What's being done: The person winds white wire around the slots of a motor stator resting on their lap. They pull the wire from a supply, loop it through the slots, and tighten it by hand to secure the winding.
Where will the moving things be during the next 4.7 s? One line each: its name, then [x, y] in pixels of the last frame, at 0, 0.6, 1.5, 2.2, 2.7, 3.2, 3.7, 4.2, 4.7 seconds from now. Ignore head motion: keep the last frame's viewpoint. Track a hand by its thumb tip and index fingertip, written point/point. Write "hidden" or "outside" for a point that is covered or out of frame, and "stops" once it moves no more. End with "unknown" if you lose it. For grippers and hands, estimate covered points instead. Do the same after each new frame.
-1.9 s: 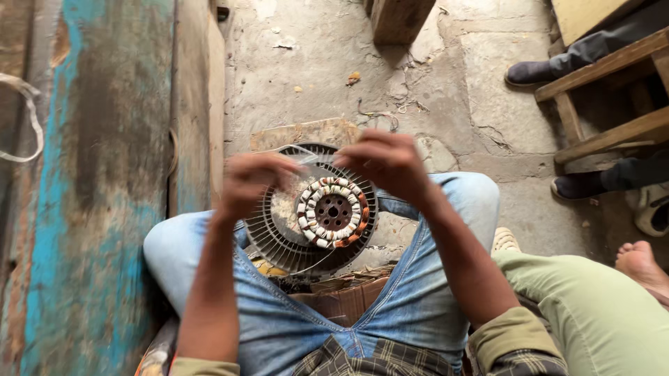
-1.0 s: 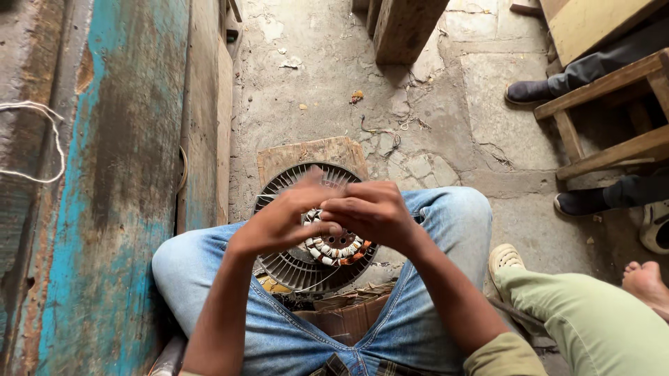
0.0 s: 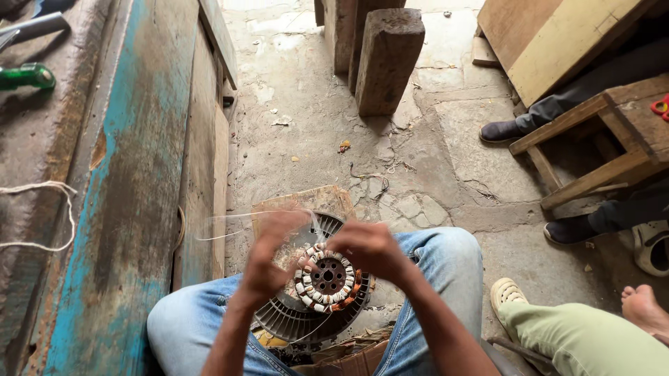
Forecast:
white binding string: [308, 216] [317, 246] [286, 211] [277, 242] [300, 238] [288, 217] [282, 230] [304, 233] [319, 269]
left hand: [302, 252]/[291, 225] [310, 261]/[319, 246] [272, 239]/[253, 212] [303, 264]/[311, 257] [318, 277]/[317, 253] [294, 254]/[285, 230] [269, 245]/[254, 221] [251, 239]/[260, 237] [263, 314]/[272, 316]
right hand: [339, 239]/[336, 240] [334, 247]/[334, 245] [364, 226]/[363, 226] [328, 260]/[331, 254] [329, 264]/[332, 259] [339, 253]/[340, 250] [342, 245]/[343, 244] [356, 238]/[354, 232] [362, 235]/[359, 226]

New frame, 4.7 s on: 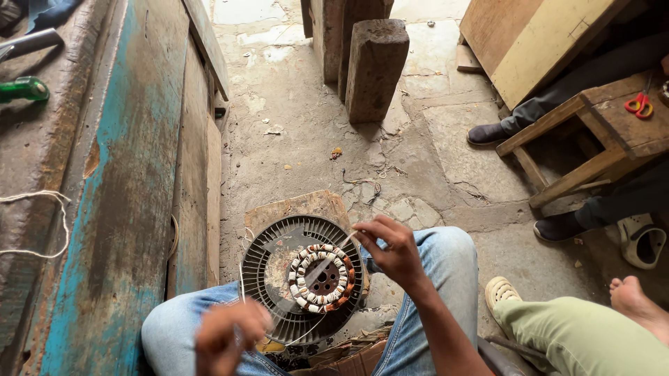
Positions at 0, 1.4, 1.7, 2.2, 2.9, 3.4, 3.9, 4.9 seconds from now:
white binding string: [314, 274] [339, 312] [343, 318] [328, 306] [330, 304] [330, 302] [332, 301] hidden
left hand: [259, 321]/[268, 323] [334, 315]/[334, 311] [337, 320]/[333, 321] [302, 303]/[305, 305] [306, 303]/[309, 304] [307, 302]/[311, 305] [308, 303]/[311, 304] [330, 321]/[324, 309]
right hand: [355, 238]/[352, 230] [348, 317]/[349, 309] [351, 318]/[354, 311] [349, 302]/[354, 299] [354, 307]/[362, 307] [351, 302]/[360, 304] [360, 292]/[365, 294] [336, 285]/[337, 279]

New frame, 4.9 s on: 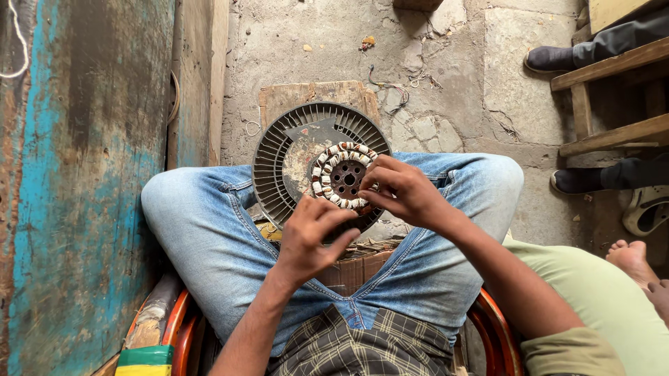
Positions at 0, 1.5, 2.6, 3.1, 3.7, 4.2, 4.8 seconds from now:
white binding string: hidden [356, 248] [373, 213] [401, 229] [383, 222] [379, 226] [369, 243]
left hand: [351, 228]/[349, 216] [374, 309]/[377, 301] [328, 265]/[332, 272] [319, 254]/[325, 264] [284, 215]/[299, 223] [290, 201]/[306, 208] [360, 225]/[355, 199]
right hand: [365, 195]/[367, 190] [368, 313]/[351, 296] [424, 227]/[421, 193] [513, 182]/[527, 153] [415, 243]/[405, 234] [416, 262]/[408, 267] [399, 261]/[392, 282]

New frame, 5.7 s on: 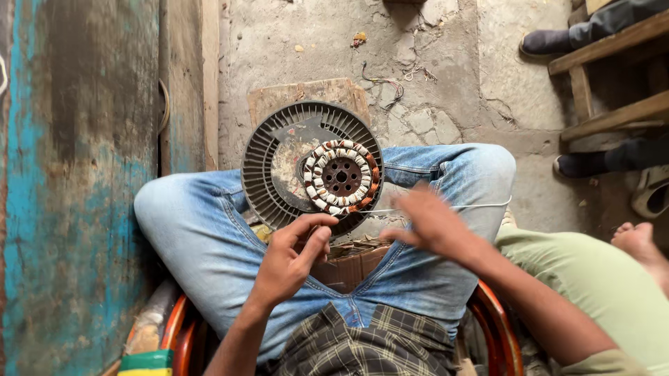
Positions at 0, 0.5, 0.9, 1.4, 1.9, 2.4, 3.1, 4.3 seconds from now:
white binding string: [382, 211] [418, 196] [398, 204] [372, 219] [377, 211] [399, 197] [373, 212] [404, 193]
left hand: [325, 235]/[335, 225] [293, 240]/[302, 239] [298, 244]/[307, 238] [299, 249]/[308, 250] [304, 251]/[313, 253] [295, 249]/[303, 252] [311, 249]/[319, 251] [293, 243]/[303, 246]
right hand: [395, 225]/[394, 195] [534, 142]/[540, 113] [541, 180]/[522, 184] [428, 230]/[413, 218] [430, 218]/[423, 191] [474, 171]/[479, 139] [437, 196]/[423, 191] [505, 168]/[485, 164]

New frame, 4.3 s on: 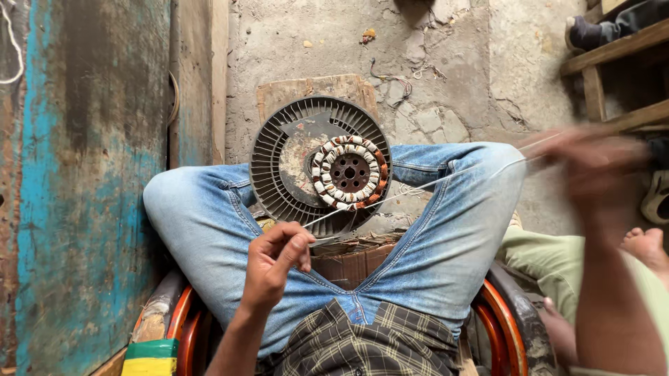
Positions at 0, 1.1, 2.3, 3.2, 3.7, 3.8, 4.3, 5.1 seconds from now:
white binding string: [413, 190] [379, 199] [367, 208] [364, 219] [354, 199] [356, 199] [351, 193] [436, 184]
left hand: [300, 238]/[310, 241] [351, 215]/[357, 197] [339, 215]/[350, 206] [343, 217]/[346, 205] [343, 215]/[343, 202] [342, 214]/[344, 202] [344, 216]/[347, 205] [347, 218]/[347, 208]
right hand: [516, 167]/[496, 163] [377, 213]/[373, 206] [373, 215]/[369, 214] [365, 238]/[363, 237] [324, 162]/[331, 158] [327, 161]/[333, 158] [332, 150]/[336, 142] [520, 159]/[518, 141]

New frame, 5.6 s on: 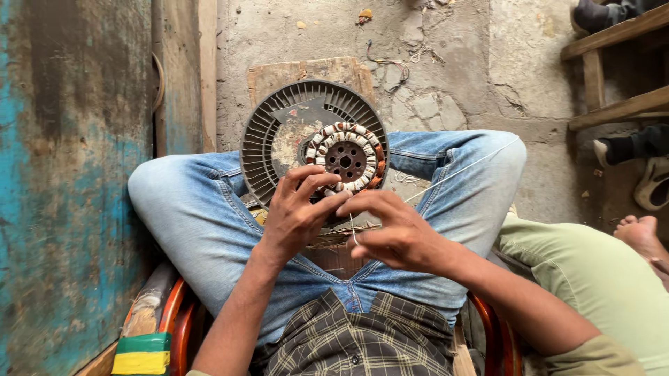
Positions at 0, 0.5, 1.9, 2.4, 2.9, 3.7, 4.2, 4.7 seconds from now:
white binding string: [358, 232] [359, 223] [365, 232] [349, 238] [354, 216] [365, 218] [362, 266] [365, 266]
left hand: [336, 205]/[345, 194] [336, 205]/[340, 194] [336, 206]/[341, 199] [344, 225]/[348, 211] [348, 230]/[340, 239] [358, 252]/[362, 240] [357, 276]/[345, 272] [368, 279]/[366, 254]
right hand: [358, 262]/[364, 247] [341, 267]/[338, 260] [332, 276]/[344, 271] [351, 271]/[369, 264] [359, 202]/[365, 219] [373, 205]/[387, 205] [383, 272]/[396, 262] [386, 267]/[386, 252]

